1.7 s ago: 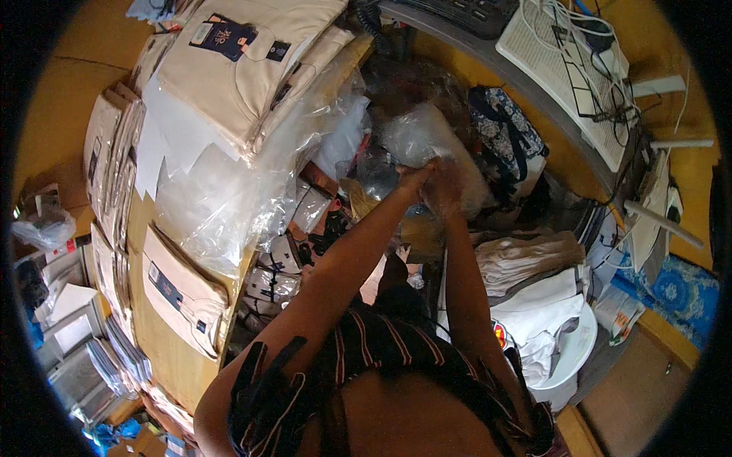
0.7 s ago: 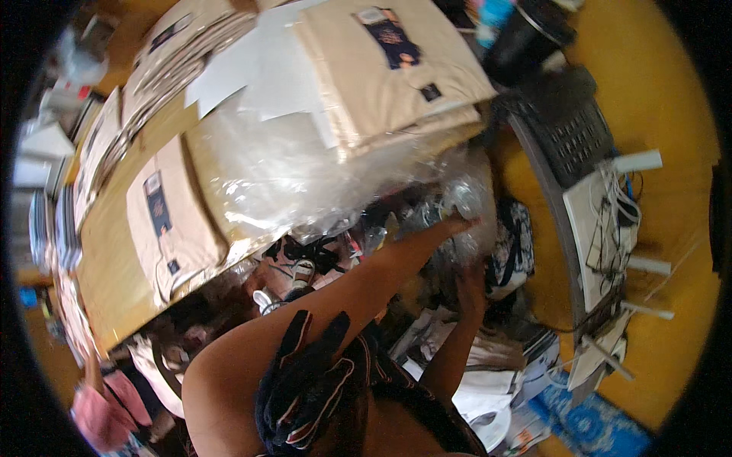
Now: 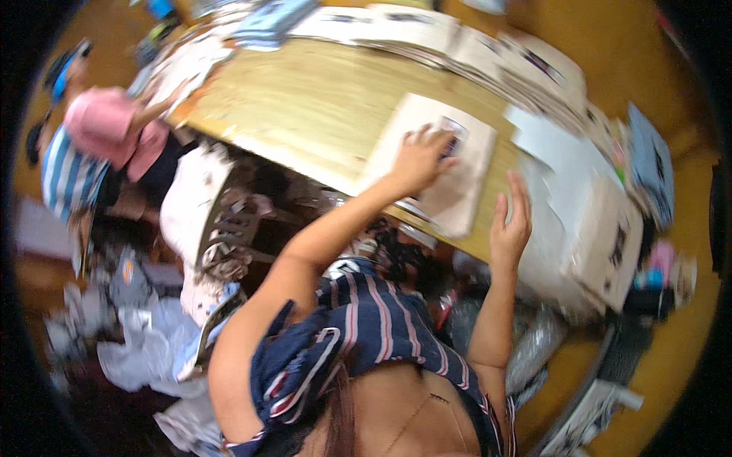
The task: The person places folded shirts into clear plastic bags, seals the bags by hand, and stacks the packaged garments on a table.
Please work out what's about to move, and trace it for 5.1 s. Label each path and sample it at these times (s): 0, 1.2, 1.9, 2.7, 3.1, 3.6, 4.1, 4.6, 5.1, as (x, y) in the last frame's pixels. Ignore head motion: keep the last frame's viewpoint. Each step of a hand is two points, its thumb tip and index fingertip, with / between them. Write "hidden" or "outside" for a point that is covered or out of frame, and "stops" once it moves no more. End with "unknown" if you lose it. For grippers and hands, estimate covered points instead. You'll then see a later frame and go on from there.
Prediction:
clear plastic bag: hidden (557, 236) (609, 210) outside outside outside outside (473, 65) (462, 5)
left hand: (454, 166)/(455, 140) (526, 234)/(542, 236) (562, 197)/(568, 187) outside outside outside outside (410, 52)/(416, 39) outside
right hand: (501, 198)/(510, 177) (596, 242)/(598, 239) (692, 185)/(691, 182) outside outside outside outside (541, 110)/(535, 80) (572, 73)/(555, 38)

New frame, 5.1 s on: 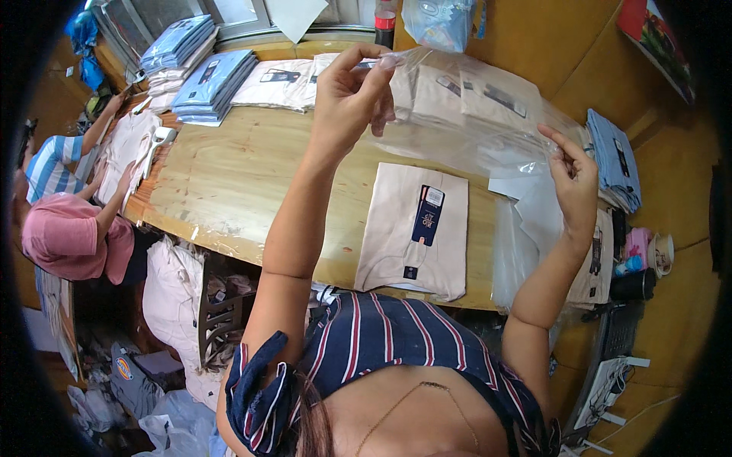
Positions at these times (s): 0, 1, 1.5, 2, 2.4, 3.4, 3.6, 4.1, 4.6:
crumpled clear plastic bag: (542, 351) (542, 351) (542, 351) (542, 351) (542, 351) (551, 345) (534, 337) hidden hidden
clear plastic bag: (469, 114) (460, 138) (456, 138) (544, 184) (479, 369) (547, 392) (530, 362) (511, 360) (510, 352)
left hand: (388, 61)/(395, 63) (376, 78)/(380, 74) (364, 75)/(374, 60) (456, 163)/(462, 105) (479, 342)/(499, 351) (537, 367)/(555, 363) (521, 348)/(534, 346) (508, 350)/(519, 339) (500, 339)/(506, 329)
right hand: (555, 162)/(543, 128) (568, 178)/(556, 141) (566, 177)/(553, 141) (625, 252)/(640, 231) (509, 373)/(509, 369) (535, 415)/(536, 412) (530, 350)/(534, 346) (495, 336)/(501, 329) (486, 370)/(499, 355)

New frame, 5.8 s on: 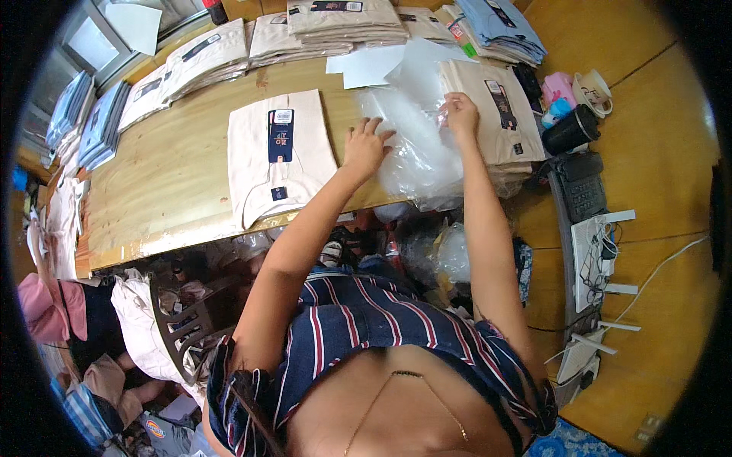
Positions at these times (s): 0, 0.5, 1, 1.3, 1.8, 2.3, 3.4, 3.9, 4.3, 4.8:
clear plastic packaging bag: (412, 149) (406, 155) (412, 126) (358, 62) (236, 33) (245, 17) (205, 54) (147, 128) (136, 148) (143, 120)
left hand: (386, 145)/(392, 129) (370, 137)/(364, 124) (361, 69)/(349, 31) (284, 65)/(239, 12) unknown
right hand: (445, 103)/(443, 98) (417, 145)/(420, 144) (406, 53)/(403, 45) outside outside outside outside (136, 57)/(136, 45) (118, 69)/(118, 71) outside

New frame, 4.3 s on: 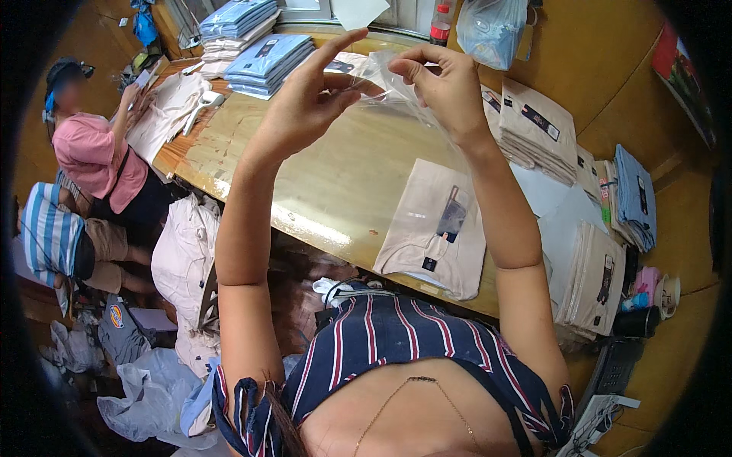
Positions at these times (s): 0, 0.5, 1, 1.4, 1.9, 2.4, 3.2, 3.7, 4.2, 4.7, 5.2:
clear plastic packaging bag: (372, 160) (375, 127) (429, 94) (383, 110) (355, 202) (364, 192) (387, 193) (449, 142) (461, 108) (474, 123) (465, 137)
left hand: (360, 92)/(363, 35) (189, 120)/(216, 71) (338, 140)/(346, 134) (248, 113)/(260, 110) (292, 173)/(293, 173) (283, 189)/(278, 180) (426, 154)/(440, 164) (415, 77)/(458, 82) (447, 27)/(463, 24) (421, 135)/(419, 128) (409, 159)/(409, 157)
right hand: (397, 63)/(392, 63) (466, 18)/(456, 19) (545, 20)/(541, 25) (550, 32)/(548, 36) (441, 184)/(422, 182) (441, 211)/(435, 204) (470, 230)/(459, 220) (538, 182)/(551, 160) (521, 104)/(521, 114) (509, 176)/(507, 168) (492, 188)/(496, 185)

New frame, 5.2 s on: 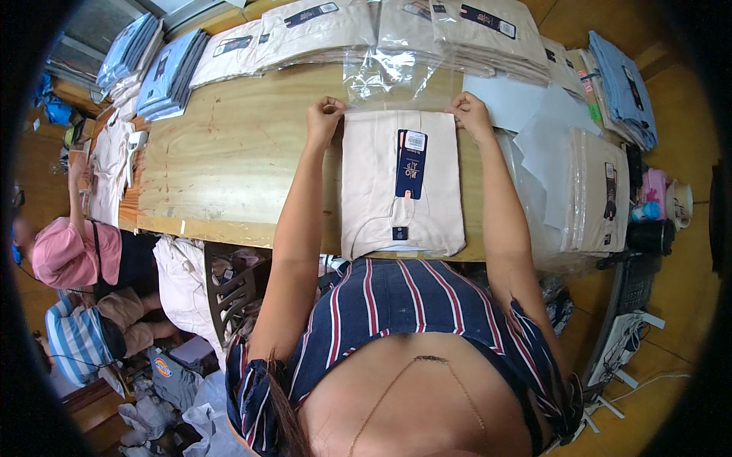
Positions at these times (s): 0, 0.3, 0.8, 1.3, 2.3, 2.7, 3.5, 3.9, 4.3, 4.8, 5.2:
clear plastic packaging bag: (398, 63) (396, 78) (390, 143) (333, 171) (415, 75) (411, 160) (412, 155) (408, 144) (406, 137) (436, 128) (611, 195)
folded cream shirt: (401, 183) (401, 183) (390, 197) (327, 169) (415, 86) (412, 159) (412, 156) (409, 144) (408, 137) (442, 130) (612, 196)
left hand: (342, 109)/(342, 107) (336, 134)/(337, 133) (328, 222)/(326, 221) (320, 270)/(324, 271) (337, 45)/(336, 33) (348, 229)/(358, 220) (349, 153)/(350, 158) (361, 142)/(350, 144) (359, 137)/(343, 135) (440, 129)/(447, 140) (539, 199)/(542, 200)
right hand: (450, 109)/(454, 105) (449, 127)/(452, 124) (453, 205)/(453, 206) (418, 172)/(418, 171) (510, 111)/(511, 97) (455, 240)/(452, 232) (482, 167)/(476, 170) (463, 151)/(471, 147) (433, 161)/(447, 136) (454, 201)/(474, 187) (616, 231)/(626, 244)

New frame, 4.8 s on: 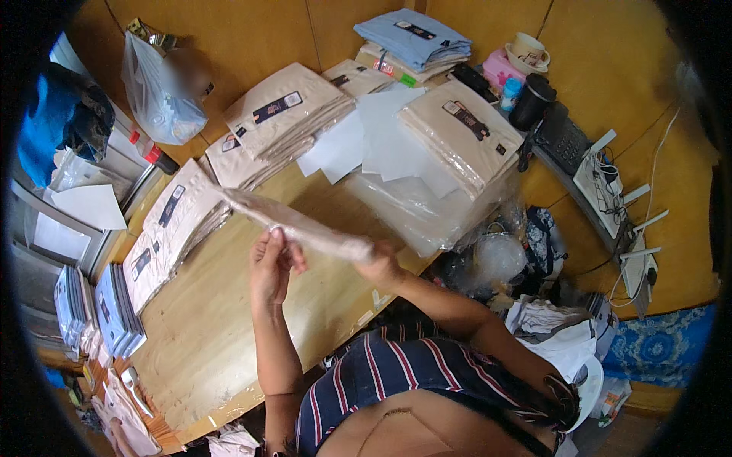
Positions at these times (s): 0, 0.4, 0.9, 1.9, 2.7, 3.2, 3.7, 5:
clear plastic packaging bag: (295, 225) (464, 119) (458, 127) stops
folded cream shirt: (295, 225) (464, 119) (458, 127) stops
folded light blue shirt: (412, 34) (412, 34) (412, 34) (406, 38) (405, 31) (379, 34) (307, 270) (300, 273)
left hand: (277, 234)/(289, 235) (377, 206)/(385, 201) (396, 73)/(399, 80) (407, 48)/(402, 51) (400, 37)/(396, 38) (307, 14)/(310, 16) (302, 343)/(295, 343) (408, 203)/(405, 187)
right hand: (351, 259)/(351, 238) (494, 135)/(514, 130) (497, 136)/(515, 127) (444, 34)/(451, 43) (446, 24)/(445, 32) outside (368, 259)/(365, 249) (422, 239)/(416, 232)

